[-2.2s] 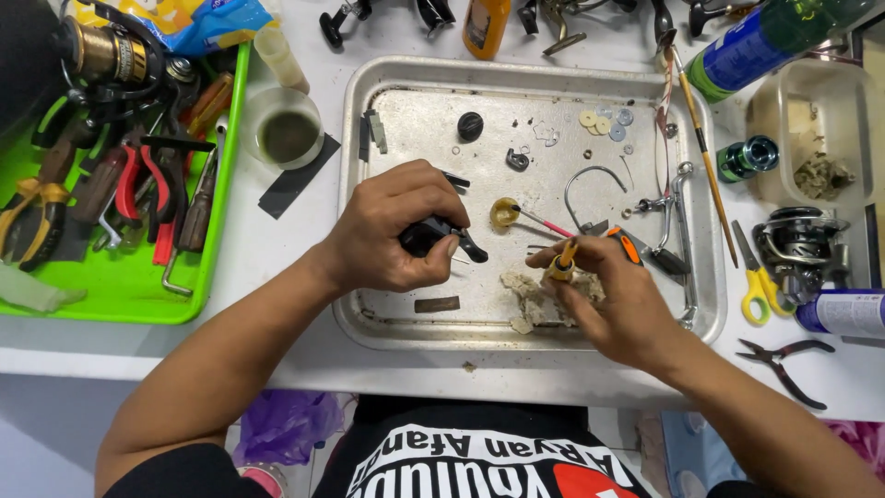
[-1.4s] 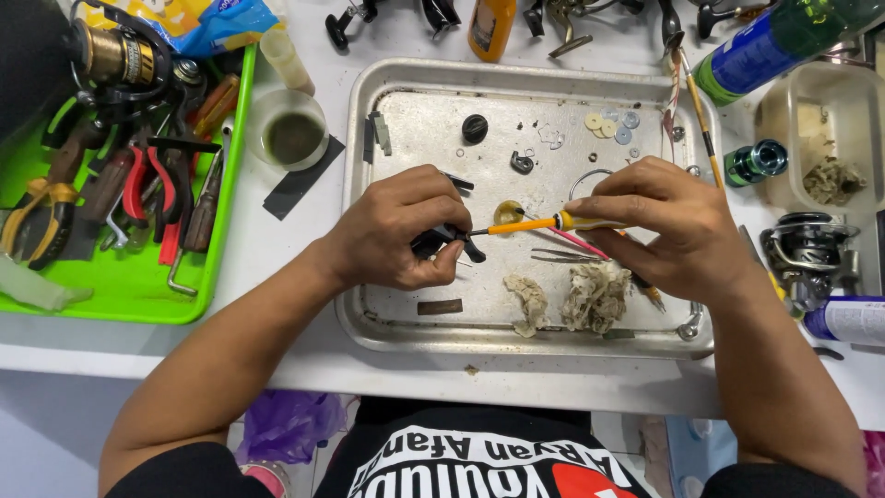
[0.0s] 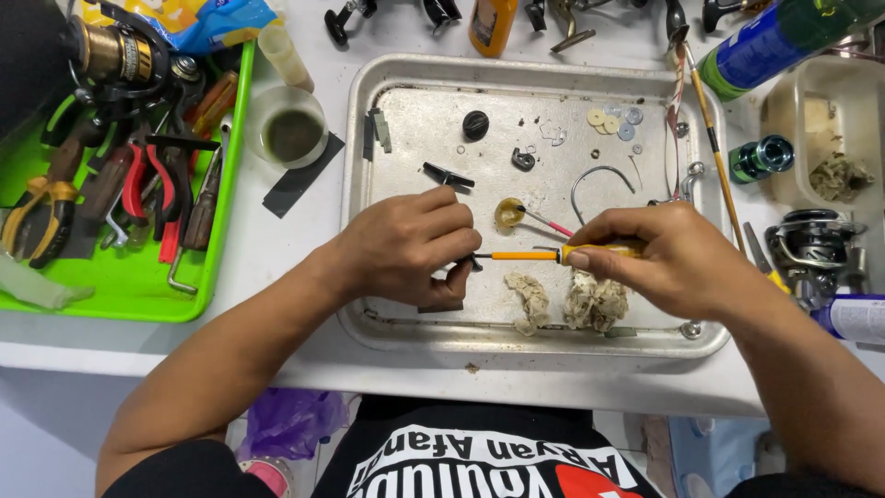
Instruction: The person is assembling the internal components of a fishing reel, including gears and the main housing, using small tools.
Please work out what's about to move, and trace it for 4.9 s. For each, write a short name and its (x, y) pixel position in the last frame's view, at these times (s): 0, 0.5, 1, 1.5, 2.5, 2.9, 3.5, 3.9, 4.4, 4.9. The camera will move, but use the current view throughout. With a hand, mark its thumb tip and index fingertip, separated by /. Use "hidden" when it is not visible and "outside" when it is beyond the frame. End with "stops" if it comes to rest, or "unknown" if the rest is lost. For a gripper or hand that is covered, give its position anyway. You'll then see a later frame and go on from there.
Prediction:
yellow-orange screwdriver: (560, 255) (563, 253) (563, 266) (556, 264) (555, 245) (549, 242) (549, 241) (550, 236) (546, 234) (559, 244)
right hand: (574, 261)/(570, 254) (561, 267)/(577, 253) (570, 277)/(557, 251) (557, 274)/(548, 265) (562, 260)/(550, 238) (557, 259)/(560, 241) (562, 251)/(562, 238) (553, 257)/(567, 233) (559, 247)/(557, 228) (564, 268)/(561, 244)

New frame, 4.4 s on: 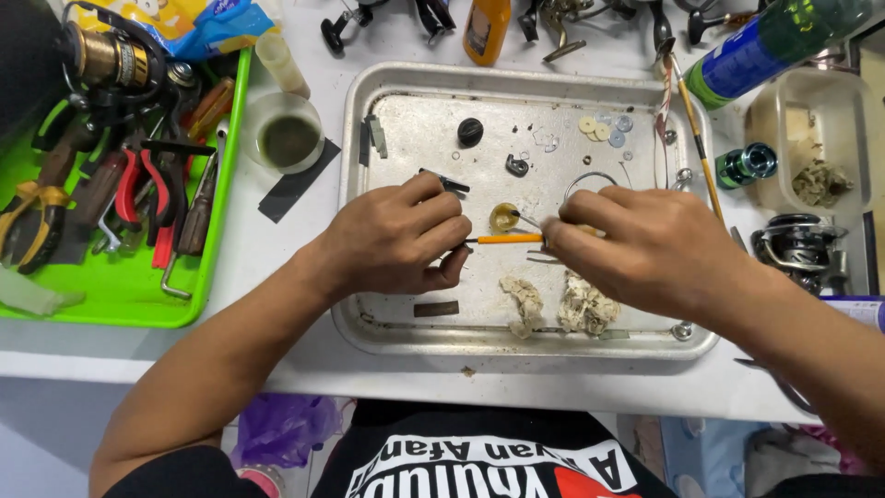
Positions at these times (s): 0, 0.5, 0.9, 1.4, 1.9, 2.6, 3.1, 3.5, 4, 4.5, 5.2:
black fishing reel body with rotor: (441, 252) (441, 250) (441, 252) (441, 250) (444, 254) (444, 254) (444, 254) (444, 226) (456, 219) (474, 235) (469, 221)
yellow-orange screwdriver: (541, 238) (553, 248) (553, 248) (546, 238) (545, 257) (538, 248) (547, 256) (574, 233) (530, 282) (533, 301) (533, 301)
left hand: (461, 237)/(447, 236) (466, 241)/(448, 247) (468, 239)/(448, 246) (463, 235)/(451, 236) (467, 240)/(451, 248) (467, 245)/(455, 243) (470, 239)/(453, 250) (464, 226)/(458, 212) (457, 232)/(477, 171) (501, 280)/(504, 178) (502, 250)/(502, 188)
right hand: (553, 251)/(551, 232) (559, 272)/(556, 248) (549, 269)/(553, 257) (544, 257)/(561, 234) (550, 270)/(558, 272) (538, 263)/(558, 242) (551, 273)/(555, 268) (578, 253)/(587, 243) (532, 289)/(539, 262) (520, 250)/(519, 242) (519, 235)/(517, 218)

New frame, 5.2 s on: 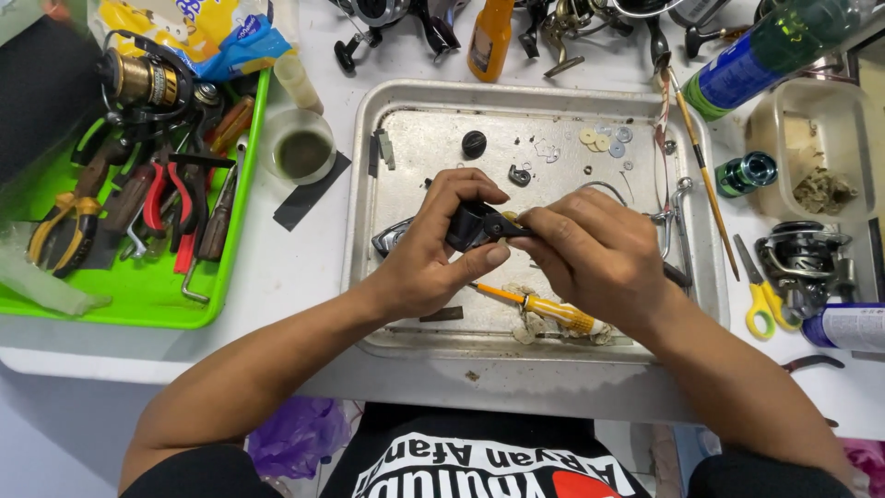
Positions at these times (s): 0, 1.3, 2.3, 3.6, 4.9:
left hand: (502, 253)/(502, 195) (490, 243)/(496, 202) stops
right hand: (517, 238)/(515, 222) (516, 230)/(516, 181) (526, 213)/(519, 174) (504, 242)/(509, 220) (523, 226)/(517, 194)

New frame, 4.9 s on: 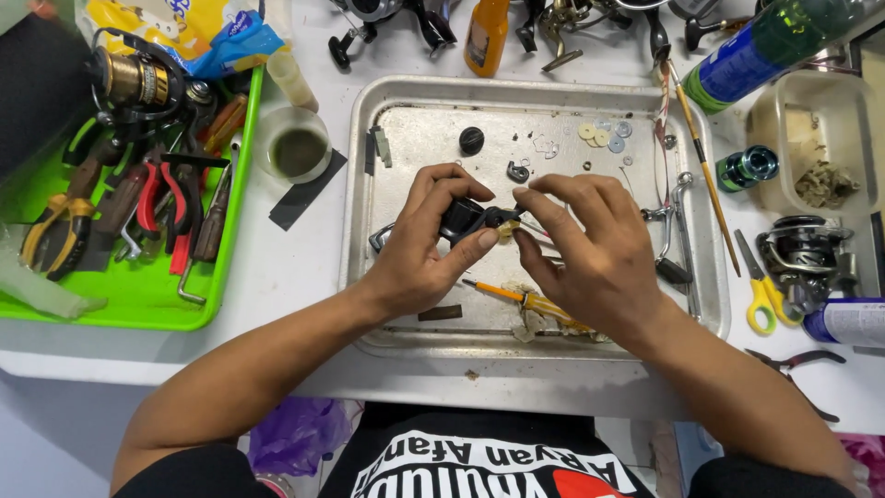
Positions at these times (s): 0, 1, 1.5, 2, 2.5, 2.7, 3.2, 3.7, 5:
black fishing reel body with rotor: (463, 220) (461, 221) (425, 181) (459, 208) (466, 232) (469, 238) (471, 245) stops
pink-handled small brush: (545, 234) (545, 234) (551, 237) (607, 216) (631, 230) (608, 245) (598, 242) (598, 243) (592, 250)
left hand: (492, 236)/(486, 194) (493, 238)/(487, 194) (441, 182)/(451, 148) (475, 228)/(483, 190) (497, 252)/(492, 218) (503, 263)/(498, 222) (508, 271)/(500, 226) stops
right hand: (520, 222)/(514, 190) (499, 244)/(510, 209) (558, 246)/(562, 232) (610, 232)/(610, 184) (609, 243)/(582, 224) (588, 254)/(559, 236) (580, 252)/(548, 239) (580, 253)/(550, 240) (575, 257)/(549, 245)

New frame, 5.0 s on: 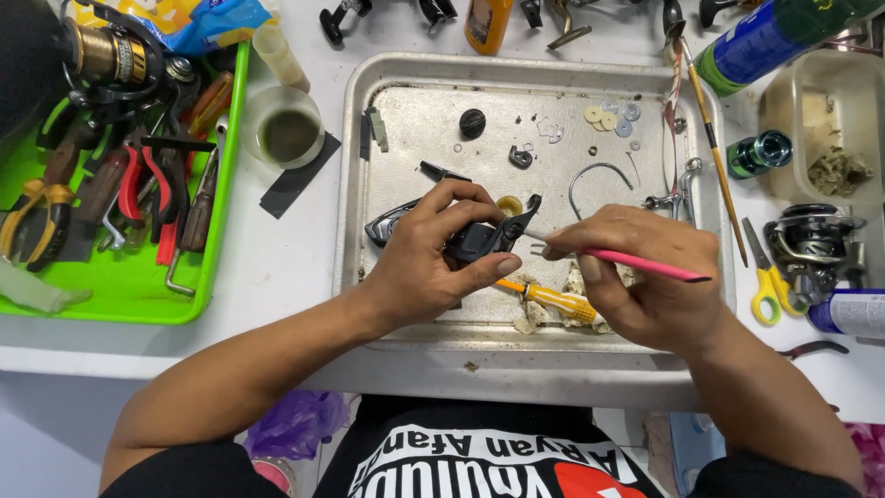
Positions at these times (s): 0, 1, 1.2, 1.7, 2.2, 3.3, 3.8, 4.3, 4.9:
black fishing reel body with rotor: (473, 242) (476, 244) (474, 244) (476, 246) (449, 204) (455, 215) (467, 232) stops
pink-handled small brush: (614, 256) (606, 263) (610, 257) (616, 252) (573, 187) (655, 199) (628, 208) (625, 230) (623, 258)
left hand: (512, 265)/(504, 220) (517, 272)/(503, 221) (517, 272)/(503, 220) (517, 270)/(504, 221) (485, 212)/(472, 190) (492, 227)/(483, 196) (506, 255)/(495, 210) stops
right hand: (584, 253)/(556, 239) (572, 261)/(552, 242) (573, 257)/(552, 240) (584, 251)/(558, 237) (551, 197)/(542, 190) (607, 207)/(602, 192) (586, 221)/(575, 201) (579, 229)/(569, 216) (575, 242)/(567, 234)

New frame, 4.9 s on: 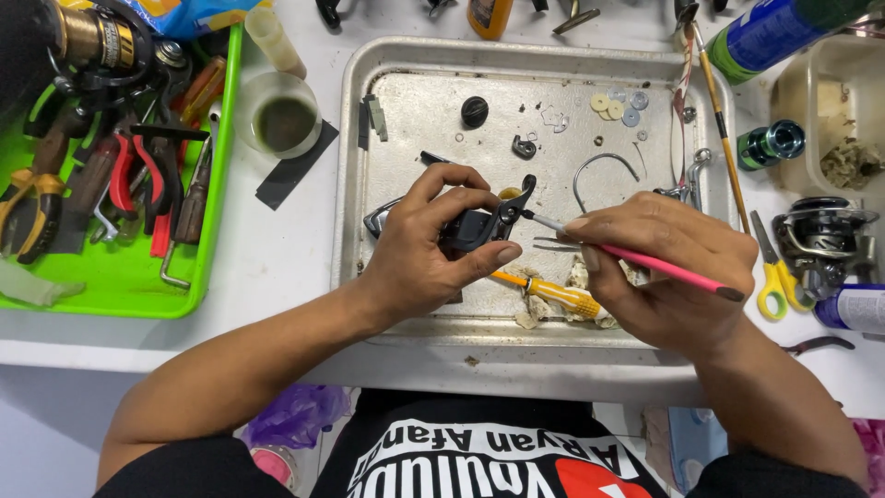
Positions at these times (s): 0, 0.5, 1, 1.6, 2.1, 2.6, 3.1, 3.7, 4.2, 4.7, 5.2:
pink-handled small brush: (629, 255) (624, 253) (631, 251) (625, 252) (626, 254) (627, 250) (622, 260) (621, 260) (619, 259) (621, 256) (678, 240)
left hand: (511, 254)/(500, 206) (513, 258)/(504, 209) (515, 260)/(504, 211) (517, 263)/(505, 212) (518, 265)/(506, 213) (519, 264)/(505, 213) (518, 266)/(506, 214) (516, 264)/(506, 214) (516, 264)/(505, 214) (520, 270)/(505, 215) (510, 255)/(505, 210)
right hand: (579, 238)/(572, 230) (572, 241)/(567, 231) (579, 242)/(569, 232) (577, 241)/(565, 232) (577, 244)/(565, 235) (578, 242)/(566, 234) (570, 249)/(559, 238) (575, 249)/(562, 240) (574, 241)/(562, 234) (566, 240)/(576, 236) (619, 228)/(618, 223)

